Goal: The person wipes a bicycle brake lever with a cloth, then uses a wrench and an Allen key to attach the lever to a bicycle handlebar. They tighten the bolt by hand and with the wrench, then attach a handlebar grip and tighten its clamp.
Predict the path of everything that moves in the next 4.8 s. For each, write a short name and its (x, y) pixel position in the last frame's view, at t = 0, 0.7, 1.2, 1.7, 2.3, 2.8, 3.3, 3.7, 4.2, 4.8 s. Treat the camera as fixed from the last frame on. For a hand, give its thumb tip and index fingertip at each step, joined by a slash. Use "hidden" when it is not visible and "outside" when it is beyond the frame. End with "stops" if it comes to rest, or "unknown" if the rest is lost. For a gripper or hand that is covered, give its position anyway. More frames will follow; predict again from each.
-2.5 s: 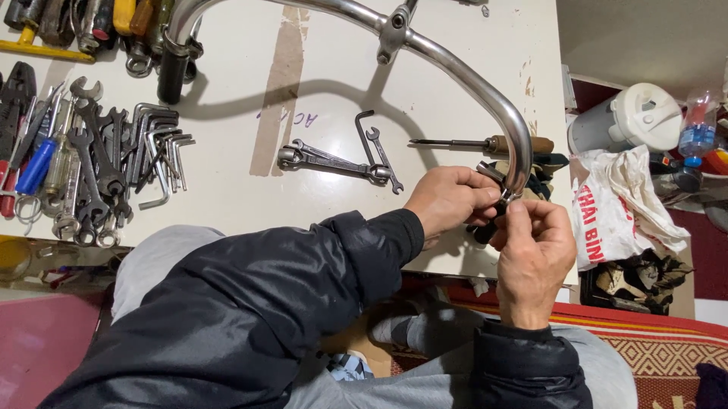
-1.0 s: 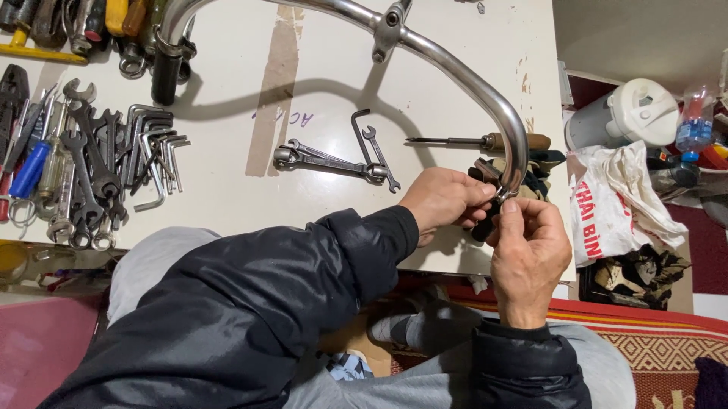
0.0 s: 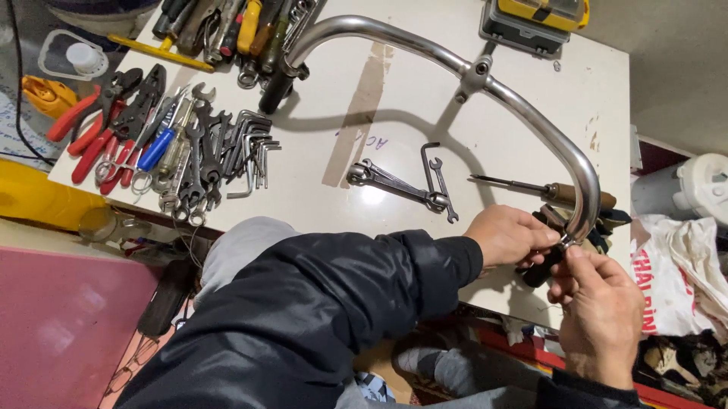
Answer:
chrome bicycle handlebar with brake levers and grips: (475, 76) (478, 81) (514, 69) (549, 13) outside outside outside outside outside (514, 21)
left hand: (560, 237)/(552, 246) (309, 87)/(272, 49) (291, 53)/(285, 44) outside outside outside outside outside outside (260, 141)/(263, 129)
right hand: (571, 248)/(571, 257) (530, 247)/(544, 241) (623, 230)/(633, 248) outside outside outside outside outside outside outside

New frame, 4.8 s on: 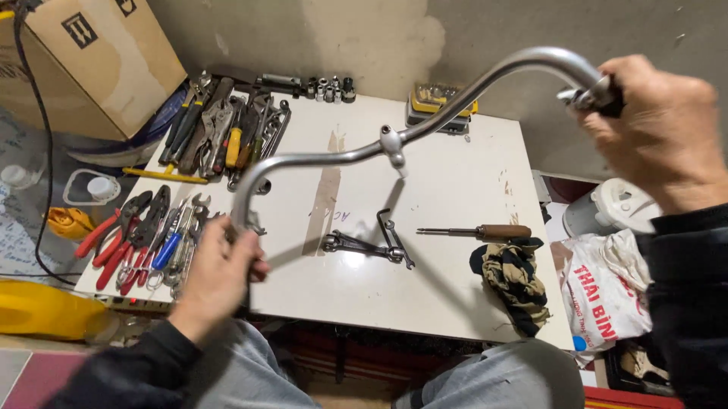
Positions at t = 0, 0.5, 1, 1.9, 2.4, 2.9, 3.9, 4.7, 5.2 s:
chrome bicycle handlebar with brake levers and grips: (392, 144) (383, 203) (340, 237) (317, 283) (323, 280) (326, 277) (338, 272) stops
left hand: (251, 234)/(252, 225) (341, 349)/(330, 348) (360, 363)/(360, 366) (309, 258)/(321, 251) (380, 226)/(381, 238) (382, 223)/(387, 234) stops
right hand: (574, 103)/(601, 83) (548, 123)/(552, 66) (436, 168)/(422, 152) (388, 232)/(357, 219) (379, 223)/(403, 180) (425, 185)/(444, 148) (390, 266)/(402, 265) stops

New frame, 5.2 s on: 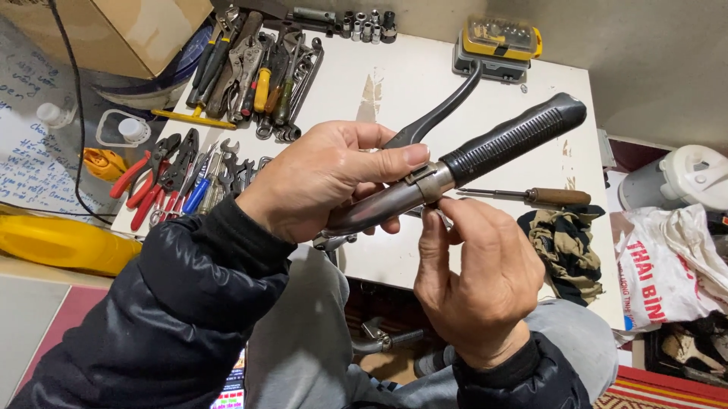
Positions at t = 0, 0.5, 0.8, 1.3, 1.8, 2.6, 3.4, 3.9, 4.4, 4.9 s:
small open-ended wrench: (446, 222) (446, 222) (446, 222) (446, 222) (446, 222) (446, 222) (445, 209) (448, 205) (474, 201) (458, 225)
right hand: (436, 210)/(448, 202) (440, 208)/(447, 206) (443, 209)/(447, 205) (444, 211)/(448, 208) (443, 211)/(449, 207) (506, 176)/(501, 176) (446, 219)/(448, 208) (460, 226)/(456, 228) (479, 193)/(476, 188) (454, 230)/(448, 219)

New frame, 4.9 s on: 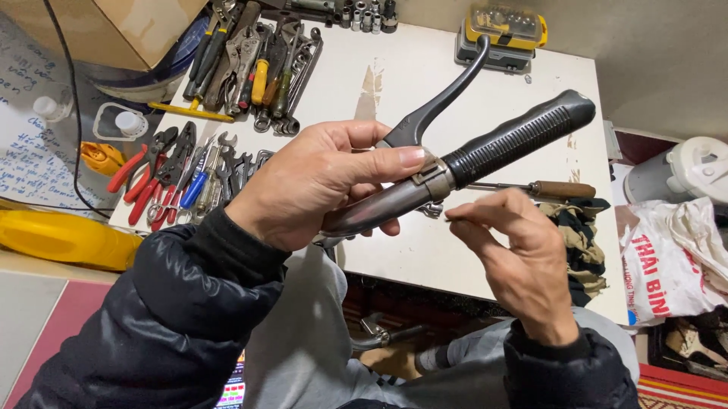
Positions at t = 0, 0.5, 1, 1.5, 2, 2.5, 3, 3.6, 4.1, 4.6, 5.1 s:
small open-ended wrench: (458, 220) (457, 216) (445, 217) (424, 238) (460, 211) (416, 242) (449, 219) (467, 211) (408, 242) (451, 217) (466, 211)
right hand: (454, 225)/(449, 214) (456, 223)/(449, 219) (446, 219)/(434, 217) (432, 230)/(419, 233) (453, 217)/(444, 205) (428, 228)/(422, 237) (451, 222)/(440, 219) (455, 213)/(448, 196) (423, 225)/(416, 237) (450, 220)/(441, 218) (452, 214)/(450, 196)

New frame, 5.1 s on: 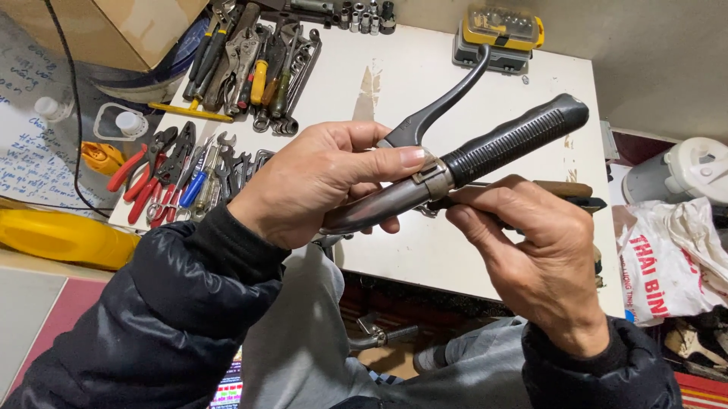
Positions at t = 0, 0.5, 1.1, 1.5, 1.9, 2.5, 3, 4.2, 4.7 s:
small open-ended wrench: (461, 204) (405, 237) (448, 229) (443, 220) (434, 233) (389, 243) (442, 241) (441, 246) (438, 236)
right hand: (450, 210)/(447, 193) (416, 228)/(409, 238) (446, 222)/(431, 248) (444, 221)/(433, 227) (427, 221)/(418, 230) (413, 227)/(393, 232) (437, 228)/(429, 236) (439, 231)/(429, 244) (435, 225)/(424, 221)

